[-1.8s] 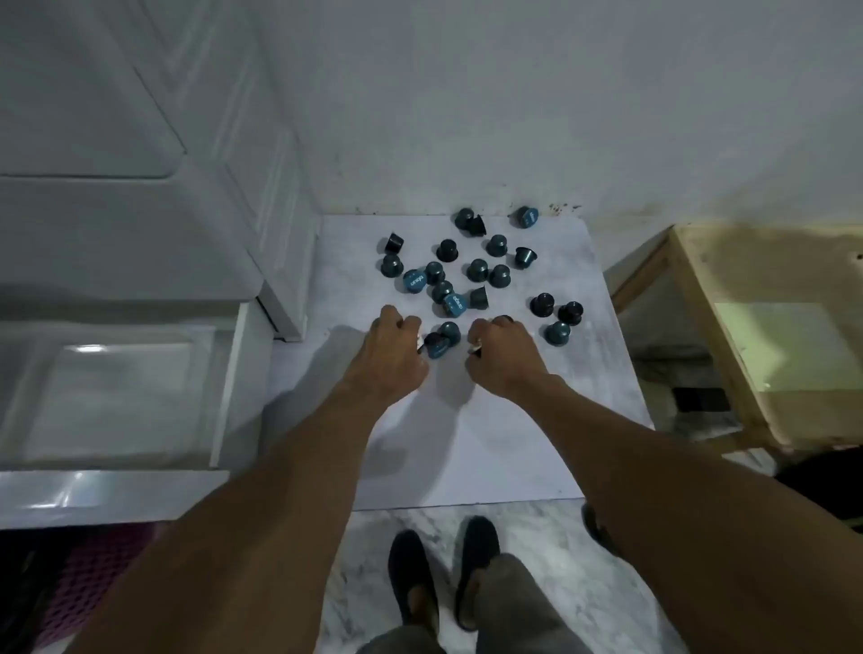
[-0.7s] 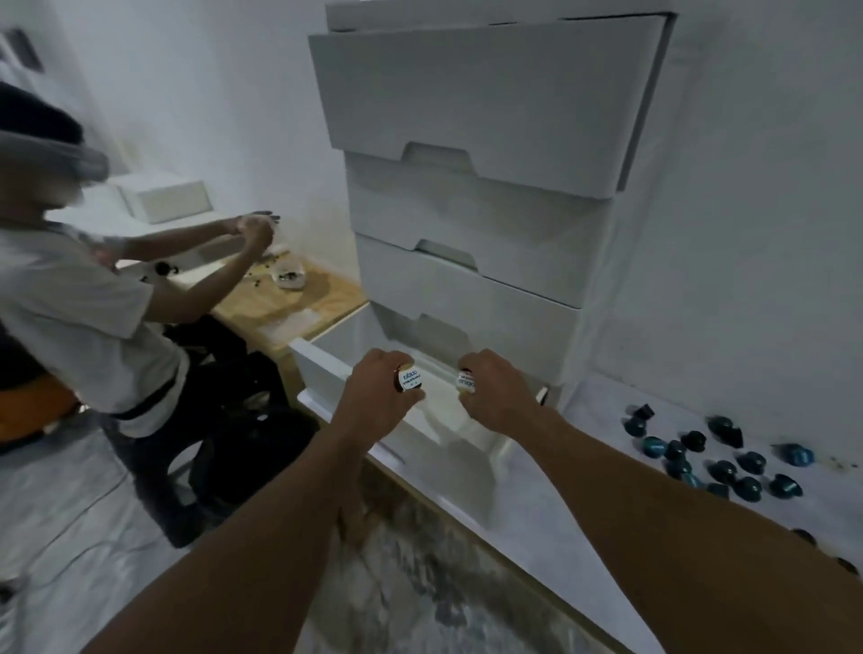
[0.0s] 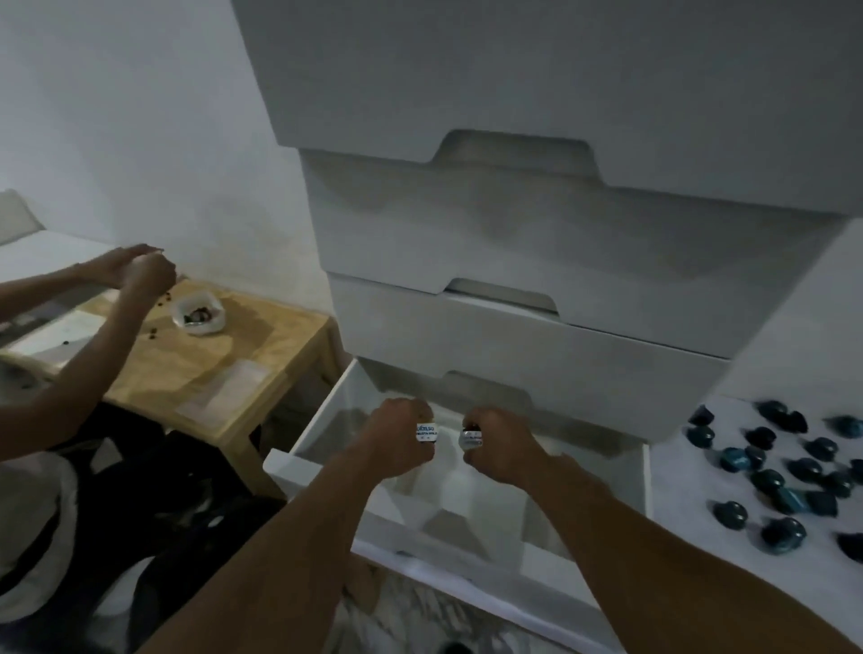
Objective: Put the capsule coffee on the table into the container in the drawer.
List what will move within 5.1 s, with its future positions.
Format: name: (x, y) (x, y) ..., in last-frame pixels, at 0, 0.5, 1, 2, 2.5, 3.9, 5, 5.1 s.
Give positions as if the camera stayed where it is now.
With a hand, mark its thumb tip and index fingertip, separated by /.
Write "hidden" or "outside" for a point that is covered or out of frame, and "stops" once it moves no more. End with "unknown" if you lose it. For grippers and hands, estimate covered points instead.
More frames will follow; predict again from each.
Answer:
white-lidded coffee capsule: (426, 433) (429, 466) (419, 493) (407, 497) stops
white-lidded coffee capsule: (471, 437) (468, 459) (440, 503) (429, 505) stops
teal coffee capsule: (729, 514) (729, 514) (729, 514) (729, 514) hidden (739, 522) (773, 491) (778, 486)
teal coffee capsule: (779, 537) (779, 537) (779, 537) (779, 537) hidden (763, 526) (821, 495) (822, 481)
left hand: (430, 444)/(427, 422) (432, 478)/(438, 460) (411, 494)/(425, 485) (419, 476)/(432, 463) (543, 470)/(548, 441) (747, 511)/(745, 501) (808, 492)/(781, 468) (811, 495)/(786, 471)
right hand: (468, 454)/(467, 433) (457, 468)/(457, 451) (456, 502)/(444, 498) (444, 482)/(454, 474) (606, 495)/(634, 473) (773, 522)/(768, 521) (837, 504)/(821, 481) (837, 492)/(818, 464)

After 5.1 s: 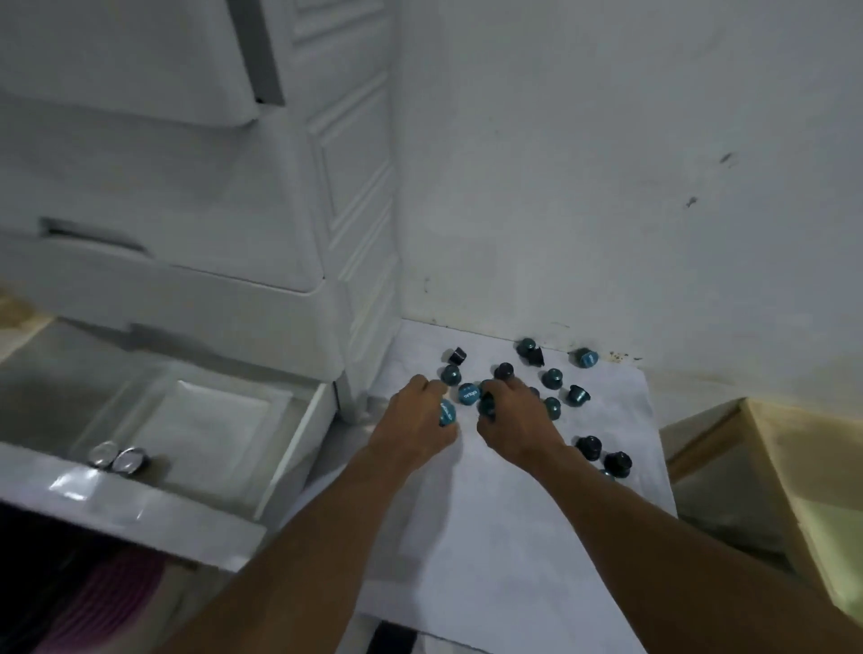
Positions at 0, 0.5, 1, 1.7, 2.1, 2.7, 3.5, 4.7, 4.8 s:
teal coffee capsule: (446, 413) (255, 426) (89, 426) (169, 427) (169, 448) (152, 473) hidden hidden hidden
teal coffee capsule: (487, 405) (312, 416) (153, 424) (204, 414) (205, 443) (179, 482) hidden hidden hidden
left hand: (453, 418)/(444, 398) (254, 447)/(243, 410) (62, 447)/(62, 400) (156, 442)/(169, 419) (149, 452)/(167, 435) (138, 465)/(156, 459) (252, 402)/(268, 389) (504, 427)/(515, 424) (510, 422)/(518, 418)
right hand: (485, 414)/(484, 390) (306, 436)/(294, 390) (139, 444)/(148, 410) (194, 425)/(201, 409) (195, 449)/(197, 436) (170, 477)/(179, 466) (311, 436)/(330, 426) (555, 460)/(556, 454) (551, 448)/(552, 448)

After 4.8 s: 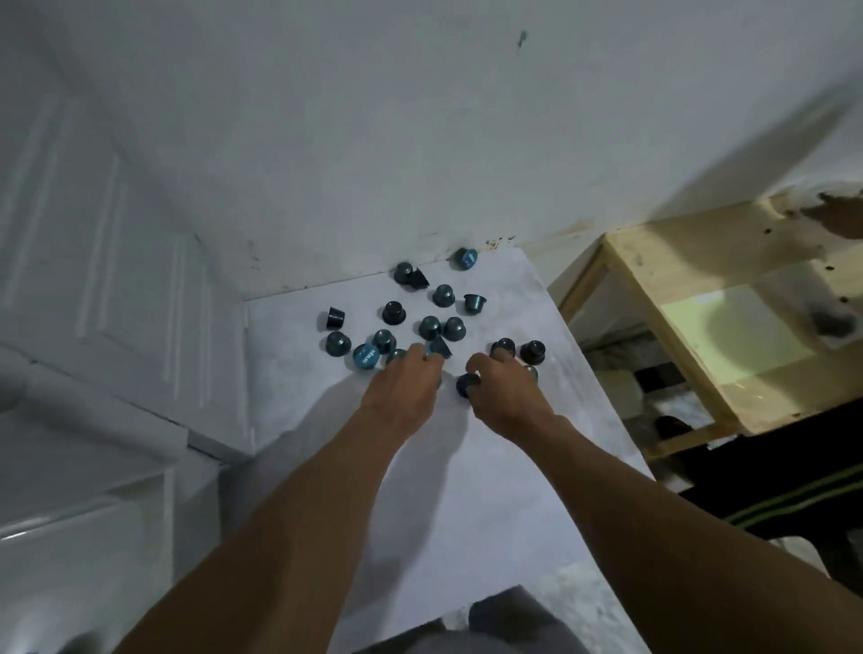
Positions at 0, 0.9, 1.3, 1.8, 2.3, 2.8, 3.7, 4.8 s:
teal coffee capsule: hidden (433, 376) (424, 387) (437, 405) (382, 560) outside outside outside
dark teal coffee capsule: (467, 384) (461, 370) (469, 386) (478, 388) (449, 482) outside (54, 593) (92, 650)
left hand: (426, 373)/(432, 363) (424, 378)/(431, 367) (433, 394)/(420, 373) (445, 413)/(433, 404) (403, 558)/(363, 533) outside outside outside/(75, 630)
right hand: (477, 378)/(476, 375) (463, 369)/(453, 360) (464, 389)/(471, 374) (473, 399)/(476, 367) (454, 503)/(438, 462) outside/(93, 632) (53, 614)/(50, 581) (80, 640)/(78, 620)

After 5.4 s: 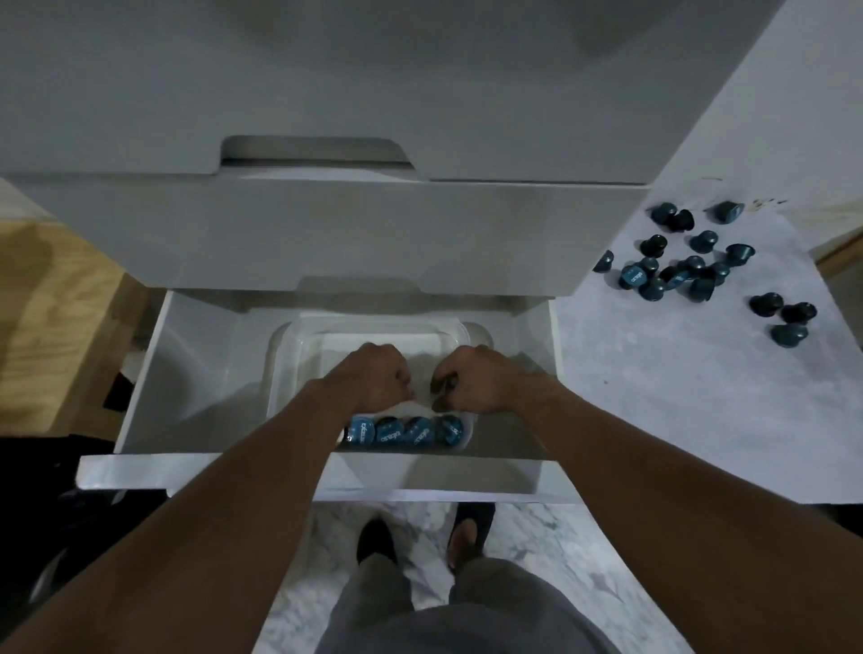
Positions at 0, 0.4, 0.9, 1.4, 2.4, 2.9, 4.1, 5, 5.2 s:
blue-lidded coffee capsule: (632, 276) (632, 276) (632, 276) (632, 276) (632, 276) hidden (741, 393) (309, 599) (269, 550)
teal coffee capsule: (651, 289) (651, 289) (651, 289) (651, 289) (651, 289) (644, 284) (826, 380) (414, 536) (365, 504)
left hand: (409, 391)/(408, 387) (389, 366)/(383, 347) (488, 424)/(487, 388) (754, 390)/(745, 353) (664, 275)/(665, 260) (642, 277)/(642, 258) (775, 402)/(729, 357) (356, 591)/(288, 539) (310, 548)/(250, 492)
right hand: (435, 408)/(430, 391) (468, 372)/(472, 344) (597, 452)/(622, 406) (835, 417)/(850, 380) (715, 288)/(703, 272) (659, 276)/(649, 273) (821, 399)/(858, 394) (410, 570)/(393, 514) (350, 531)/(343, 472)

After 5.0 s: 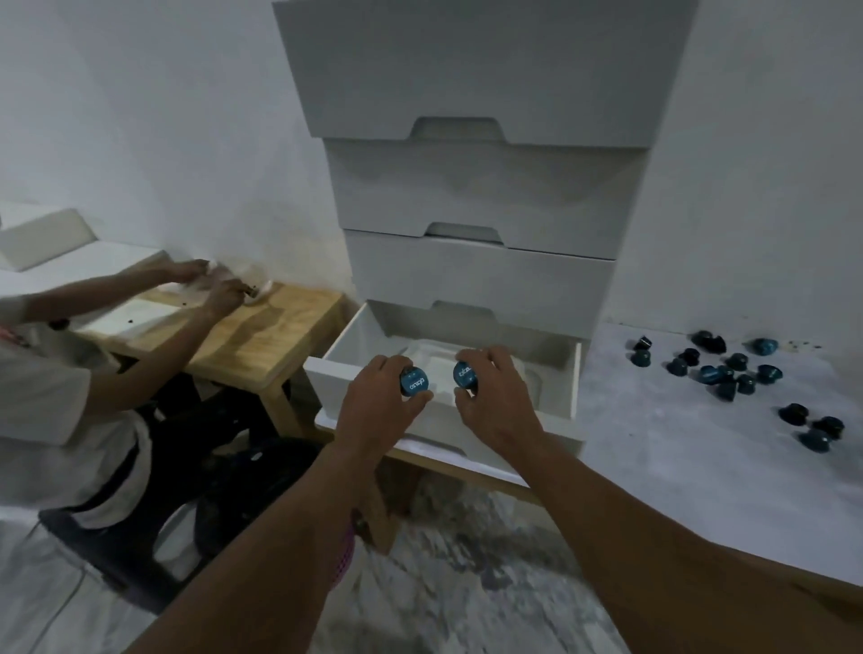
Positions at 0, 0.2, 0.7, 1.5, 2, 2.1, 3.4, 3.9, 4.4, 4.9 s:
blue-lidded coffee capsule: (413, 382) (399, 369) (400, 333) (419, 371) (422, 381) (421, 381) (414, 384) stops
teal coffee capsule: (464, 373) (446, 365) (436, 339) (445, 384) (445, 388) (445, 389) (432, 399) stops
left hand: (433, 386)/(410, 359) (415, 374)/(397, 347) (409, 339)/(403, 324) (419, 372)/(421, 364) (416, 382)/(421, 372) (417, 380)/(421, 368) (412, 380)/(413, 375) (415, 358)/(419, 350) (474, 350)/(472, 336) (616, 403)/(618, 388)
right hand: (458, 389)/(458, 357) (435, 372)/(439, 346) (426, 342)/(433, 327) (437, 379)/(441, 363) (437, 384)/(439, 367) (438, 384)/(439, 368) (428, 387)/(426, 375) (438, 374)/(444, 364) (524, 361)/(534, 353) (678, 435)/(692, 423)

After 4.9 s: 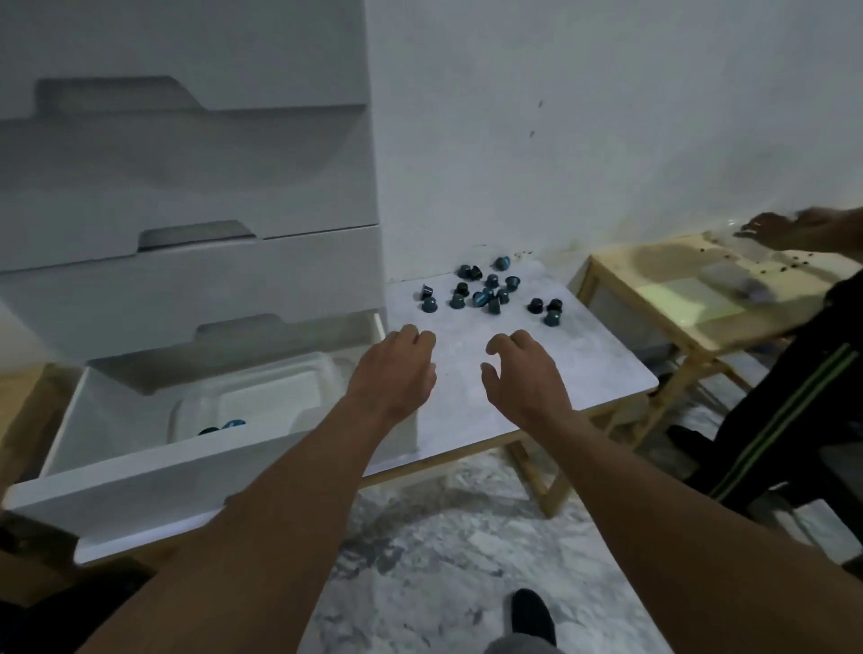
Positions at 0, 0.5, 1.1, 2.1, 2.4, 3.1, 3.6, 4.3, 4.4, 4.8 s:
teal coffee capsule with white lid: (552, 318) (552, 318) (552, 318) (545, 313) (538, 311) (553, 298) (516, 344) (324, 396) (301, 398) (238, 378)
dark coffee capsule with blue lid: (554, 306) (554, 306) (554, 306) (554, 302) (560, 301) (583, 285) (550, 312) (370, 362) (349, 367) (289, 359)
left hand: (432, 358)/(428, 343) (566, 317)/(557, 308) (568, 298)/(563, 292) (547, 305)/(542, 300) (541, 306)/(538, 297) (567, 293)/(551, 291) (541, 339)/(511, 327) (346, 394)/(305, 369) (325, 396)/(286, 371) (249, 379)/(229, 357)
right hand: (485, 362)/(490, 346) (603, 321)/(600, 309) (604, 297)/(599, 291) (555, 299)/(552, 299) (562, 300)/(553, 293) (584, 290)/(582, 279) (557, 322)/(539, 299) (372, 384)/(359, 346) (354, 387)/(338, 353) (290, 376)/(279, 353)

